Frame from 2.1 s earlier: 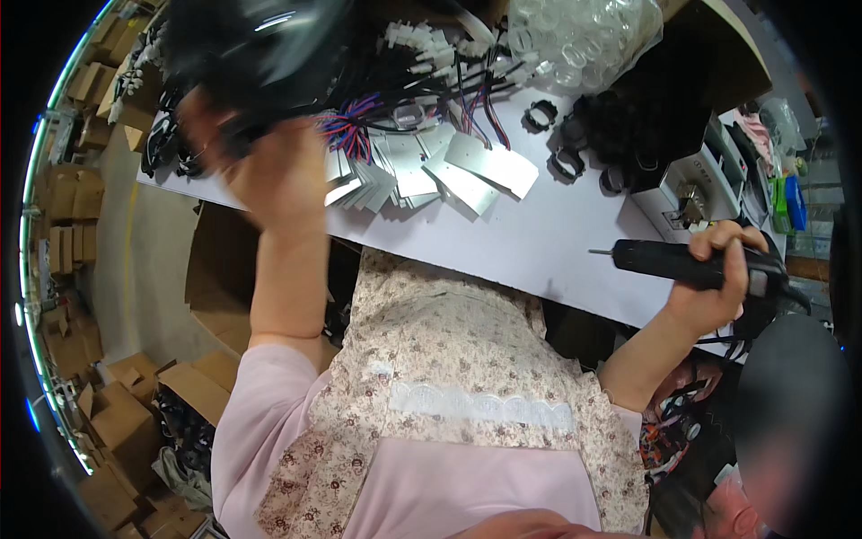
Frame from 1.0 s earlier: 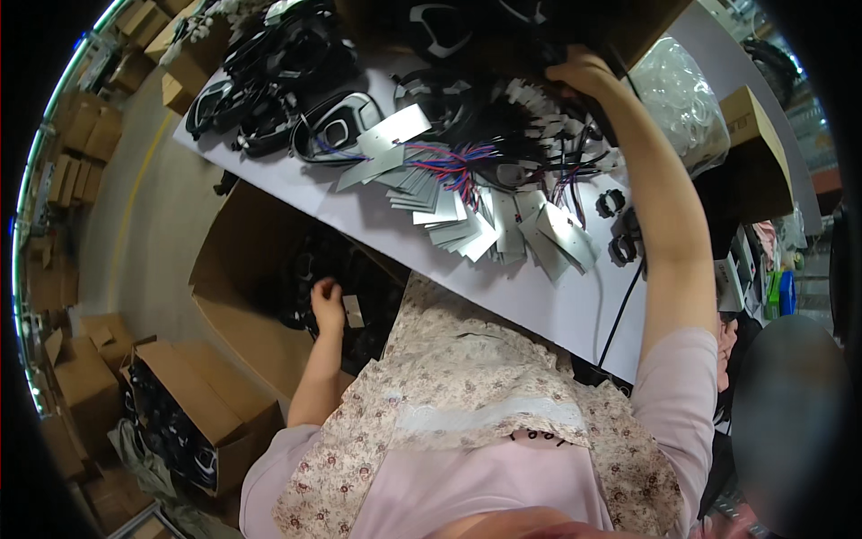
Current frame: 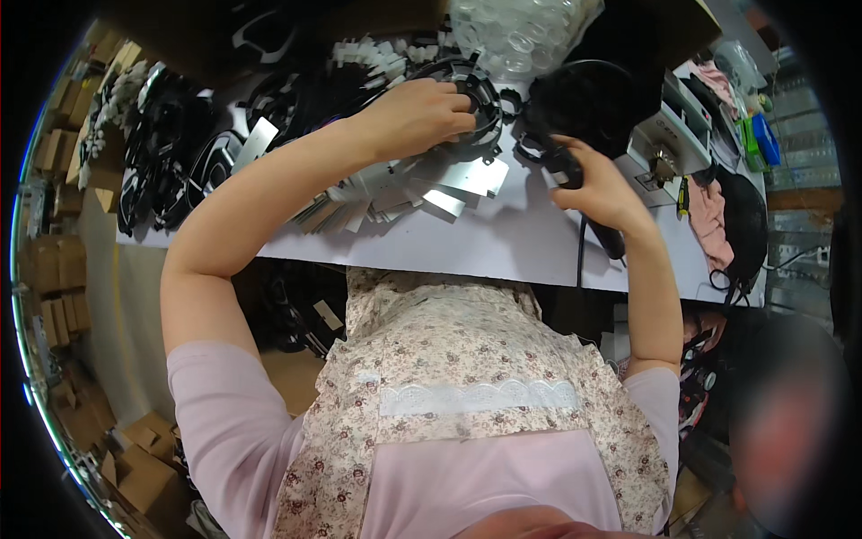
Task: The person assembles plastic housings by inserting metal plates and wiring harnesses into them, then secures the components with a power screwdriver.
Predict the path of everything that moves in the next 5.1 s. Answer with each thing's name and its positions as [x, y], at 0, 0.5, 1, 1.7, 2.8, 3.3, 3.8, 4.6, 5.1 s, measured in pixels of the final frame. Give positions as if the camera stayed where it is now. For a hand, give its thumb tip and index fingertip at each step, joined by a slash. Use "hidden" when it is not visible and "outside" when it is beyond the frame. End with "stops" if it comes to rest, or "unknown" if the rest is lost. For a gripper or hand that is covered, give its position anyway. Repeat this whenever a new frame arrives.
black power screwdriver: [586, 195] [609, 200] [645, 239] [636, 253] [606, 285] [689, 311] [602, 286] [702, 353] [670, 305]
black plastic housing: [458, 108] [522, 222] [543, 220] [543, 220] [552, 228] [550, 223] [548, 225] [539, 225] [539, 225]
clear plastic lens: hidden hidden [522, 41] [546, 145] hidden [558, 225] [552, 225] [541, 224] [539, 225]
black plastic retaining ring: [529, 150] [568, 140] [609, 172] [607, 185] [561, 212] [546, 210] [548, 220] [540, 220] [539, 221]
left hand: [448, 138]/[458, 128] [489, 243]/[509, 232] [526, 91]/[523, 79] [538, 140]/[531, 132] [556, 246]/[585, 195] [542, 230]/[553, 189] [545, 242]/[554, 204] [537, 240]/[547, 209] [535, 239]/[544, 206]
right hand: [557, 193]/[551, 162] [586, 196]/[576, 153] [622, 259]/[614, 204] [613, 272]/[609, 214] [595, 300]/[580, 238] [671, 307]/[677, 260] [577, 306]/[570, 255] [742, 395]/[750, 379] [704, 303]/[718, 268]

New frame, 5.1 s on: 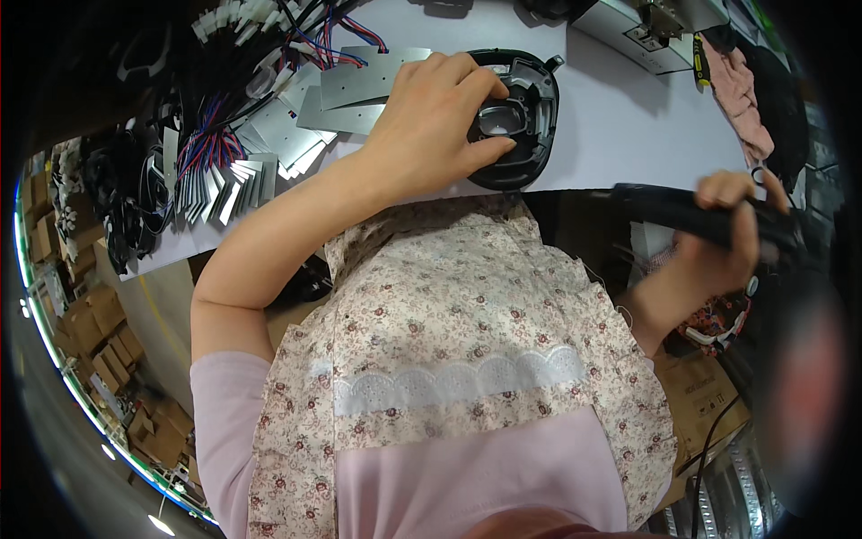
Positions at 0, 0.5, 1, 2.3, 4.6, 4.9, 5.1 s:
black power screwdriver: [700, 218] [624, 160] [605, 161] [602, 161] hidden hidden hidden
metal plate with wiring harness: [366, 78] [366, 78] [382, 72] [503, 98] stops
left hand: [498, 138]/[499, 93] [491, 133]/[489, 77] [351, 107]/[351, 53] [481, 143]/[497, 77] stops
right hand: [748, 222]/[764, 172] [612, 145]/[605, 98] [575, 159]/[568, 117] [564, 162]/[556, 129] unknown

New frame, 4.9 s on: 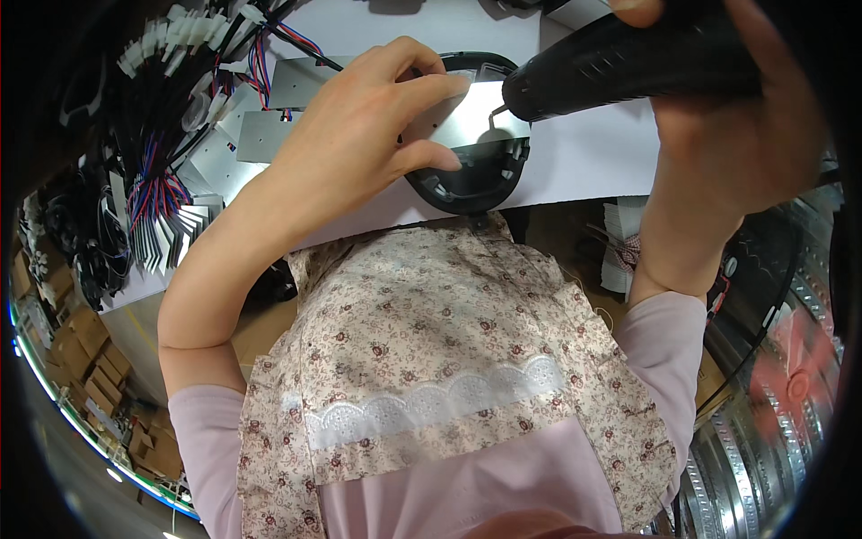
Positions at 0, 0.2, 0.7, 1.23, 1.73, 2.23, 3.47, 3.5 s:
black power screwdriver: hidden hidden [694, 64] [789, 101] hidden [646, 64] [758, 132] [757, 148]
left hand: [447, 160]/[468, 82] [447, 161]/[466, 84] [444, 157]/[461, 83] [414, 162]/[409, 82] [401, 158]/[382, 86] [421, 152]/[415, 90] [467, 212]/[457, 183] [470, 210]/[461, 186]

